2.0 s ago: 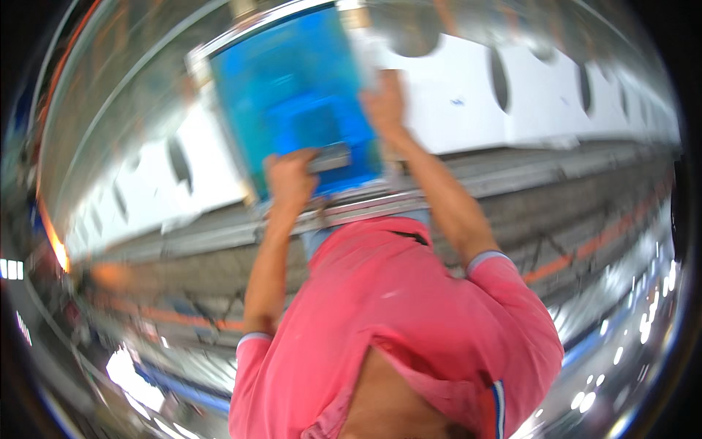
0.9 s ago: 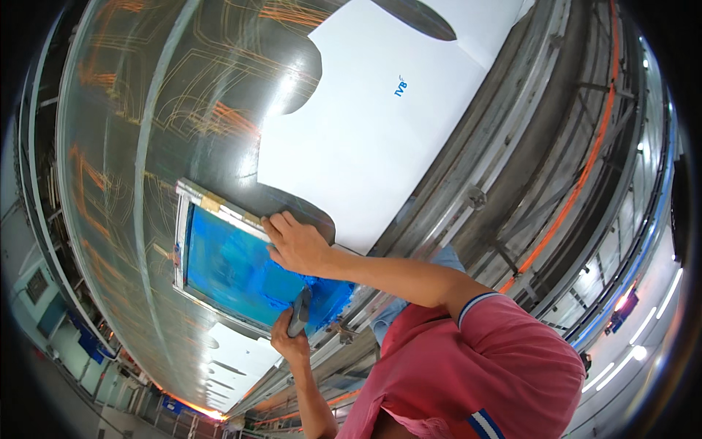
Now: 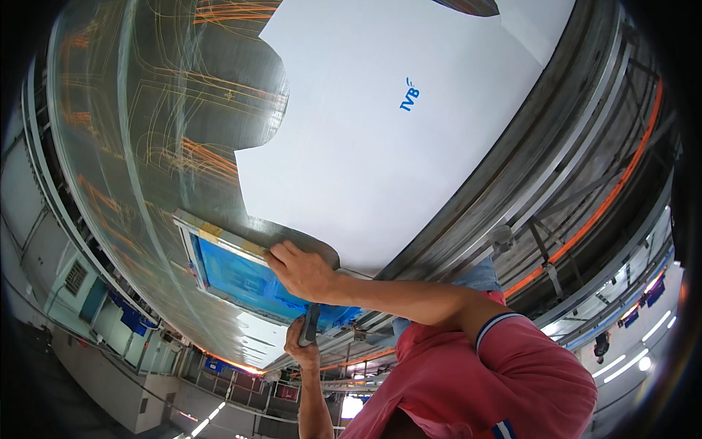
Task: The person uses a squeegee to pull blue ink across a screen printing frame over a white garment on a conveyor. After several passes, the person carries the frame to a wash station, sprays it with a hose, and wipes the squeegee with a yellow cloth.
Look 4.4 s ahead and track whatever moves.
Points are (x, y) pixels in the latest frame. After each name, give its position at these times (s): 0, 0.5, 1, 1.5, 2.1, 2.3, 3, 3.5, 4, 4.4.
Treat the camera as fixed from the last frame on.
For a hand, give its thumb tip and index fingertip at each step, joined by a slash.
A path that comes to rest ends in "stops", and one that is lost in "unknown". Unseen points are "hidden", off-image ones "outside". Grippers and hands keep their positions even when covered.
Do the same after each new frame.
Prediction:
metal screen printing frame with blue mesh: (263, 281) (272, 296) (261, 352) (261, 352) (261, 352) (261, 352) (269, 338) (252, 346) (254, 345) (254, 334)
gray squeegee: (309, 325) (323, 309) (281, 292) (302, 291) (303, 293) (331, 308) (324, 327) (290, 335) (289, 334) (287, 344)
left hand: (309, 325)/(302, 318) (319, 318)/(311, 310) (281, 294)/(279, 284) (300, 297)/(300, 292) (301, 296)/(301, 289) (329, 310)/(326, 303) (321, 332)/(315, 323) (288, 342)/(284, 334) (286, 342)/(283, 334) (284, 348)/(280, 342)
right hand: (282, 271)/(272, 254) (284, 260)/(281, 246) (287, 299)/(271, 290) (315, 291)/(303, 287) (311, 293)/(300, 290) (341, 308)/(327, 306) (284, 274)/(270, 257) (266, 306)/(258, 296) (267, 307)/(259, 299) (264, 321)/(258, 310)

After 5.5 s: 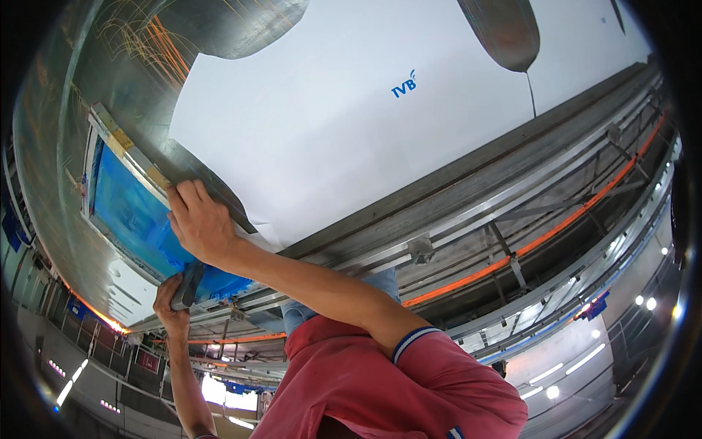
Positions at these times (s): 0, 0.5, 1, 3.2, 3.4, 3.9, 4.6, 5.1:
metal screen printing frame with blue mesh: (154, 225) (153, 217) (150, 221) (231, 105) (319, 48) (297, 72) (305, 93) (316, 97)
gray squeegee: (188, 285) (188, 286) (186, 291) (324, 197) (407, 134) (380, 141) (400, 125) (396, 155)
left hand: (184, 289)/(179, 276) (186, 288)/(179, 277) (184, 293)/(178, 280) (272, 241)/(271, 218) (373, 162)/(385, 129) (355, 167)/(362, 139) (373, 154)/(370, 132) (368, 160)/(377, 140)
right hand: (174, 217)/(173, 188) (175, 213)/(175, 186) (182, 217)/(174, 191) (309, 51)/outside (442, 4)/outside (404, 21)/outside (404, 50)/(386, 26) (424, 156)/(418, 143)

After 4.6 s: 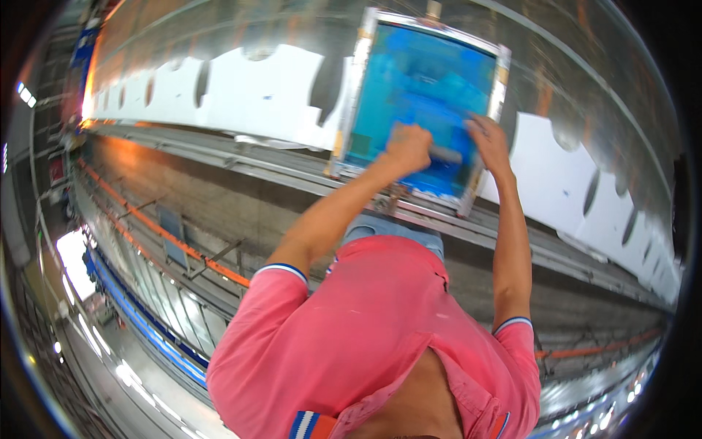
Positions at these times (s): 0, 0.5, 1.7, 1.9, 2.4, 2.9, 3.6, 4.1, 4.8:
metal screen printing frame with blue mesh: (422, 108) (423, 113) (423, 113) (420, 110) (308, 84) (286, 78) (286, 70) (286, 67) (279, 70)
gray squeegee: (439, 154) (429, 160) (433, 163) (436, 166) (311, 128) (280, 120) (248, 121) (245, 117) (272, 131)
left hand: (419, 153)/(424, 147) (416, 152)/(426, 150) (412, 159)/(424, 154) (415, 166)/(426, 158) (292, 132)/(306, 121) (260, 120)/(274, 113) (241, 120)/(250, 110) (244, 117)/(251, 108) (257, 140)/(268, 121)
right hand: (468, 125)/(469, 117) (440, 168)/(443, 160) (473, 132)/(497, 126) (484, 131)/(500, 124) (368, 91)/(387, 80) (332, 88)/(349, 78) (312, 83)/(329, 75) (313, 87)/(327, 75) (335, 86)/(348, 78)

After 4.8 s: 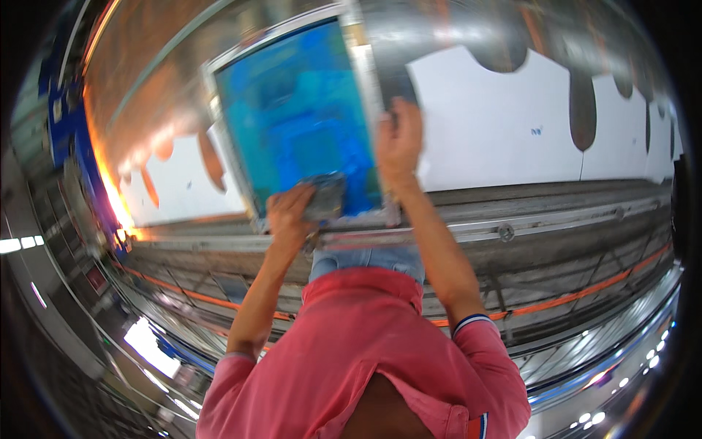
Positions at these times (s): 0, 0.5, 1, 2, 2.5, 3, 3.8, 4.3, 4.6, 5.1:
metal screen printing frame with blue mesh: (298, 123) (288, 137) (288, 137) (288, 137) (294, 139) (314, 147) (516, 244) (528, 330) (520, 349) outside
gray squeegee: (322, 196) (317, 143) (318, 141) (325, 152) (323, 158) (356, 197) (470, 200) (494, 295) (468, 340) (376, 433)
left hand: (310, 214)/(313, 188) (301, 150)/(308, 141) (301, 149)/(311, 142) (298, 161)/(309, 150) (305, 171)/(310, 152) (364, 213)/(341, 188) (462, 232)/(471, 163) (485, 322)/(499, 248) (460, 351)/(453, 308) (373, 437)/(371, 426)
right hand: (386, 116)/(397, 100) (337, 147)/(328, 133) (337, 148)/(333, 136) (370, 120)/(396, 100) (384, 115)/(403, 91) (469, 111)/(480, 91) (586, 312)/(597, 316) (585, 326)/(588, 311) (602, 311)/(602, 291) (546, 397)/(561, 380)

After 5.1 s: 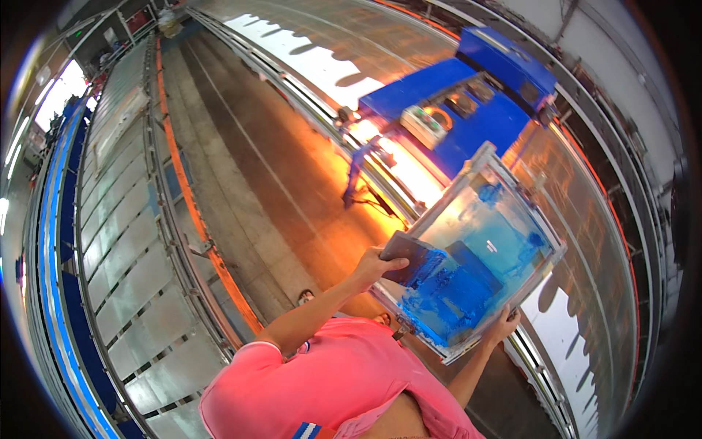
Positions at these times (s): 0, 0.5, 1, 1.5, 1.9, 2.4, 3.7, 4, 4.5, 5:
metal screen printing frame with blue mesh: (469, 255) (342, 173) (342, 97) (381, 118) (376, 124) (372, 128) (369, 132) (369, 132) (369, 142) (335, 99)
gray squeegee: (411, 260) (280, 211) (286, 103) (343, 105) (337, 114) (350, 125) (370, 138) (363, 141) (362, 146) (322, 107)
left hand: (406, 262)/(407, 255) (272, 210)/(277, 209) (277, 99)/(283, 101) (340, 100)/(341, 105) (336, 110)/(336, 115) (346, 127)/(352, 125) (364, 132)/(366, 136) (356, 137)/(362, 140) (352, 139)/(359, 143) (313, 102)/(323, 105)
right hand: (508, 304)/(511, 304) (410, 190)/(422, 176) (390, 111)/(403, 108) (412, 146)/(422, 147) (402, 152)/(413, 153) (396, 143)/(406, 146) (375, 143)/(377, 142) (367, 146)/(371, 142) (395, 160)/(408, 162) (357, 117)/(368, 117)

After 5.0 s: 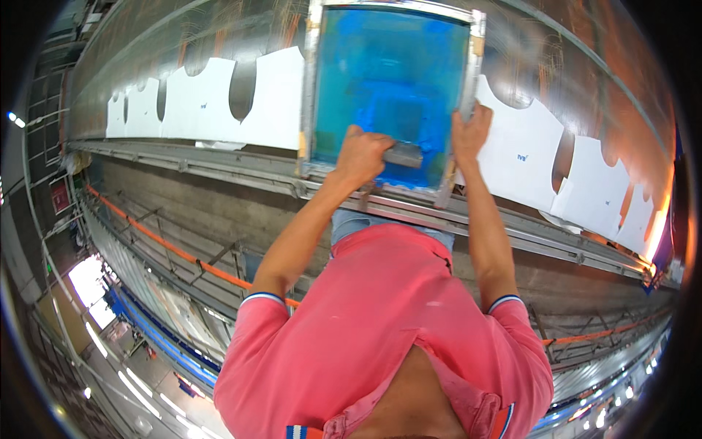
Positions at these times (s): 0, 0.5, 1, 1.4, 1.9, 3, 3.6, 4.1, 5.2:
metal screen printing frame with blue mesh: (389, 97) (338, 93) (331, 88) (331, 88) (331, 88) (331, 88) (325, 89) (219, 82) (218, 76)
gray squeegee: (399, 154) (352, 144) (359, 139) (330, 150) (343, 135) (341, 145) (328, 141) (214, 128) (188, 128)
left hand: (375, 156)/(393, 144) (330, 143)/(343, 137) (346, 128)/(359, 128) (316, 137)/(325, 140) (333, 136)/(339, 135) (327, 145)/(340, 139) (304, 143)/(318, 133) (201, 130)/(211, 121) (183, 128)/(191, 119)
right hand: (458, 112)/(476, 98) (410, 105)/(428, 93) (410, 97)/(427, 94) (410, 92)/(428, 88) (358, 143)/(358, 134) (347, 158)/(355, 140) (392, 89)/(411, 75) (255, 86)/(271, 72) (238, 88)/(249, 77)

